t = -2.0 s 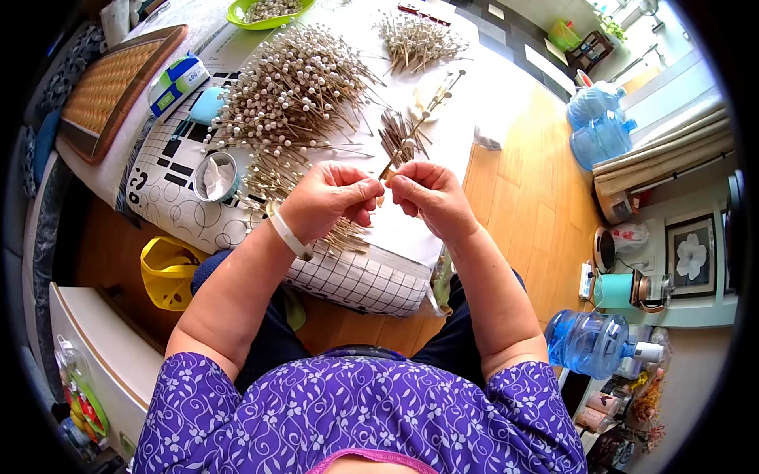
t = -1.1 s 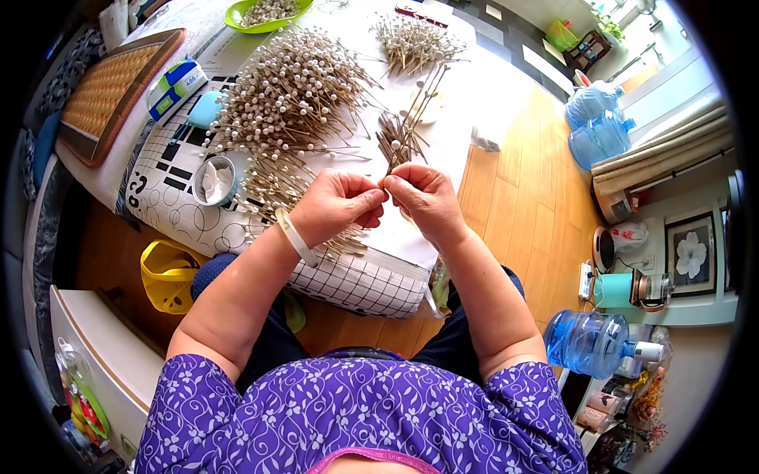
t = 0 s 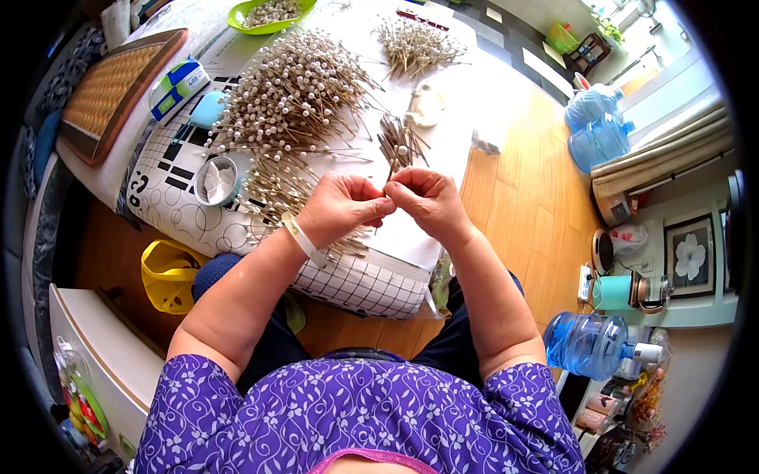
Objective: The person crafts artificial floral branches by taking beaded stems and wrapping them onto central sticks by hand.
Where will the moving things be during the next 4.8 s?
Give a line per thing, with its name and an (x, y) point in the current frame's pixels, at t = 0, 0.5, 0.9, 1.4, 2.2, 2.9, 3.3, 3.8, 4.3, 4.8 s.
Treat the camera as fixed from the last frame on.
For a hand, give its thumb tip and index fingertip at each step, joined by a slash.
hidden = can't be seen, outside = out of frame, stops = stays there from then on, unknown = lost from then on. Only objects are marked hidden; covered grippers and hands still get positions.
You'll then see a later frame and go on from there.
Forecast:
beaded branch with white buds: (403, 128) (363, 124) (370, 129) (378, 126) (369, 127) (384, 129) (375, 120) (428, 128) (432, 132) (405, 116)
tan floral tape strip: hidden hidden hidden hidden hidden hidden (377, 192) (393, 213) (394, 212) (388, 198)
left hand: (388, 202)/(389, 201) (377, 183)/(380, 183) (377, 183)/(370, 187) (379, 182)/(379, 185) (377, 171)/(383, 177) (380, 183)/(384, 184) (369, 174)/(375, 179) (384, 190)/(387, 196) (385, 193)/(390, 195) (372, 179)/(377, 179)
right hand: (389, 187)/(386, 190) (378, 199)/(382, 198) (373, 196)/(378, 199) (373, 197)/(373, 200) (376, 196)/(376, 202) (380, 192)/(375, 196) (385, 192)/(384, 196) (397, 163)/(398, 174) (406, 161)/(403, 170) (390, 177)/(382, 176)

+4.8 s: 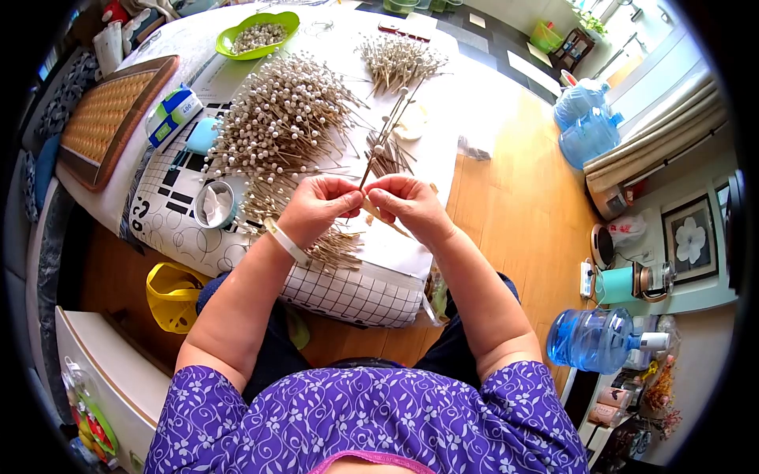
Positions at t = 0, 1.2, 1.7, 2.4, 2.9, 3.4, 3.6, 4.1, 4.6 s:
beaded branch with white buds: (385, 133) (405, 136) (417, 155) (489, 297) (479, 283) (482, 281) (490, 289) (488, 319) (487, 320)
thin beaded stem: hidden (312, 108) (283, 88) (365, 204) (368, 211) (371, 217) stops
thin beaded stem: hidden hidden hidden hidden hidden (306, 200) (315, 201) (393, 194) (378, 196)
tan floral tape strip: (375, 212) (370, 236) (376, 251) hidden hidden hidden hidden hidden hidden
left hand: (358, 195)/(363, 195) (362, 222)/(369, 223) (370, 237)/(376, 237) (415, 331)/(418, 328) (405, 321)/(407, 318) (405, 319)/(410, 317) (405, 324)/(409, 322) (405, 333)/(410, 329) (408, 333)/(414, 329)
right hand: (374, 192)/(368, 192) (311, 113)/(316, 117) (309, 107)/(307, 115) (376, 230)/(387, 228) (324, 223)/(332, 217) (329, 204)/(339, 202) (351, 203)/(360, 199) (404, 231)/(409, 237) (392, 230)/(399, 236)

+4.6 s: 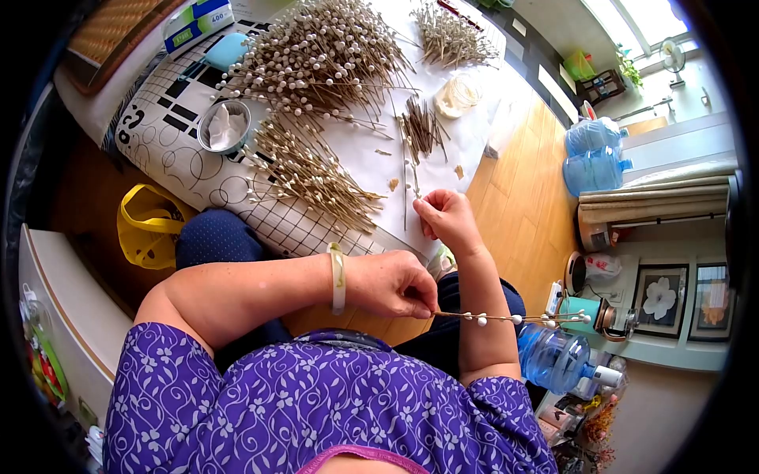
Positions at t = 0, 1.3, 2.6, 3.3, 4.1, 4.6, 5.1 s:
beaded branch with white buds: (508, 318) (515, 238) (492, 260) (492, 256) (495, 254) (497, 246) (496, 244)
thin beaded stem: (404, 184) (462, 150) (475, 167) (473, 156) stops
thin beaded stem: (412, 164) (465, 143) (479, 174) stops
left hand: (425, 316)/(430, 313) (421, 246)/(427, 241) (416, 241)/(419, 241) (420, 239)/(419, 238) (419, 235)/(422, 236) stops
right hand: (417, 202)/(421, 211) (436, 205)/(435, 202) (488, 179)/(481, 186) (482, 167)/(477, 170) (484, 165)/(478, 165) (494, 162)/(481, 168) (497, 164)/(483, 165)

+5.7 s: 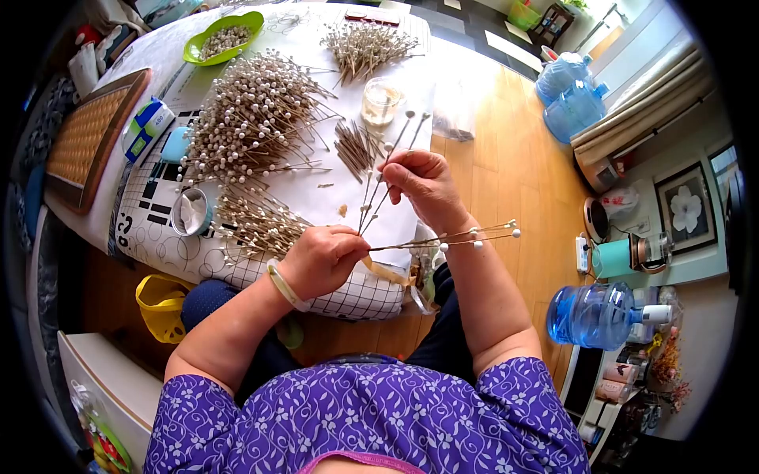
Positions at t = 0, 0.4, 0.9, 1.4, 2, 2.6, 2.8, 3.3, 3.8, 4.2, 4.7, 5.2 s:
beaded branch with white buds: (444, 239) (444, 238) (444, 241) (441, 225) (438, 215) (416, 167) (418, 172) (427, 193) (415, 164) (421, 170) (423, 180) (412, 161)
thin beaded stem: (372, 172) (377, 168) (378, 165) (362, 148) (371, 150) (369, 145) (369, 149) (379, 160) (370, 150) (380, 152) (386, 158) hidden
thin beaded stem: (390, 168) (391, 168) (391, 165) (370, 145) (384, 153) (382, 154) (385, 155) (393, 162) (388, 157) (387, 154) (395, 162) hidden
tan floral tape strip: (387, 271) (387, 271) (386, 270) (378, 264) (385, 259) (378, 251) (375, 248) (381, 249) (377, 250) (378, 250) (380, 251) (382, 258)
left hand: (361, 250)/(364, 249) (361, 251)/(365, 250) (362, 250)/(364, 250) (354, 244)/(356, 243) (355, 242)/(361, 239) (353, 234)/(357, 229) (350, 234)/(353, 230) (351, 234)/(353, 230) (351, 232)/(355, 229) (354, 234)/(356, 231) (354, 235)/(356, 232) (354, 236)/(361, 236)
right hand: (390, 170)/(382, 163) (388, 169)/(385, 172) (391, 164)/(385, 164) (355, 205)/(357, 208) (357, 206)/(361, 207) (357, 205)/(357, 206) (365, 192)/(354, 191) (391, 165)/(388, 170) (363, 200)/(359, 198) (370, 186)/(364, 183) (372, 176)/(370, 183) (407, 158)/(403, 161)

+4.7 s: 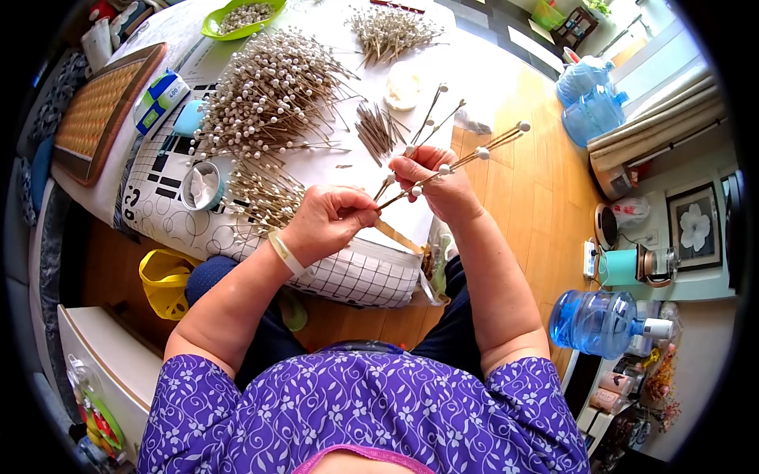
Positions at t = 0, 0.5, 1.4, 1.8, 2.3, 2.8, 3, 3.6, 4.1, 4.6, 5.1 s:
beaded branch with white buds: (448, 168) (439, 147) (405, 135) (409, 133) (417, 132) (414, 132) (416, 132) (384, 108) (341, 69) (341, 85) (353, 74)
tan floral tape strip: (398, 237) (401, 245) (391, 225) (391, 222) (392, 222) (388, 225) (392, 222) (380, 200) (352, 182) (364, 189) (376, 188)
thin glue applicator stick: hidden hidden hidden hidden hidden hidden hidden hidden hidden (408, 116) (422, 78)
left hand: (373, 218)/(375, 215) (374, 219)/(380, 221) (366, 196)/(373, 199) (367, 196)/(370, 192) (365, 191)/(369, 192) (368, 190)/(372, 194) (368, 191)/(375, 191) (344, 175)/(351, 177) (309, 157)/(315, 157) (311, 160)/(317, 159) (320, 156)/(326, 155)
right hand: (396, 160)/(394, 166) (434, 144)/(429, 147) (395, 158)/(392, 160) (395, 153)/(392, 158) (391, 157)/(387, 163) (382, 163)/(378, 163) (383, 163)/(381, 161) (414, 132)/(405, 129) (414, 123)/(417, 122) (417, 128)/(416, 118) (444, 76)/(435, 77)

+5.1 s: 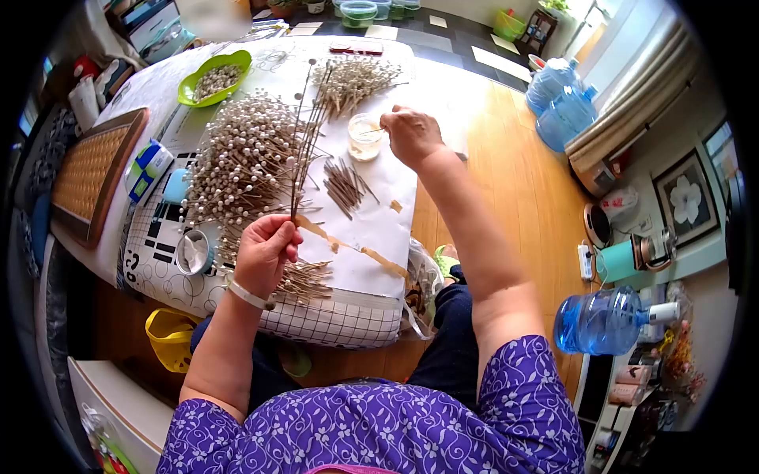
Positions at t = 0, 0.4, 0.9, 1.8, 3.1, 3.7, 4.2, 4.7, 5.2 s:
beaded branch with white buds: (306, 142) (293, 146) (287, 155) hidden hidden (299, 164) (310, 152) (304, 163) (330, 169)
tan floral tape strip: (342, 244) (317, 240) (314, 244) hidden hidden (309, 231) (334, 241) (322, 244) (332, 264)
thin glue applicator stick: (376, 129) (356, 127) (348, 165) (308, 217) (306, 215) (315, 212) (407, 127) (396, 128) hidden
right hand: (395, 124)/(388, 126) (364, 124)/(366, 124) (362, 163)/(358, 165) (326, 213)/(321, 214) (330, 213)/(325, 213) (335, 211)/(329, 211) (417, 134)/(417, 135) (398, 131)/(397, 134) (324, 192)/(325, 196)

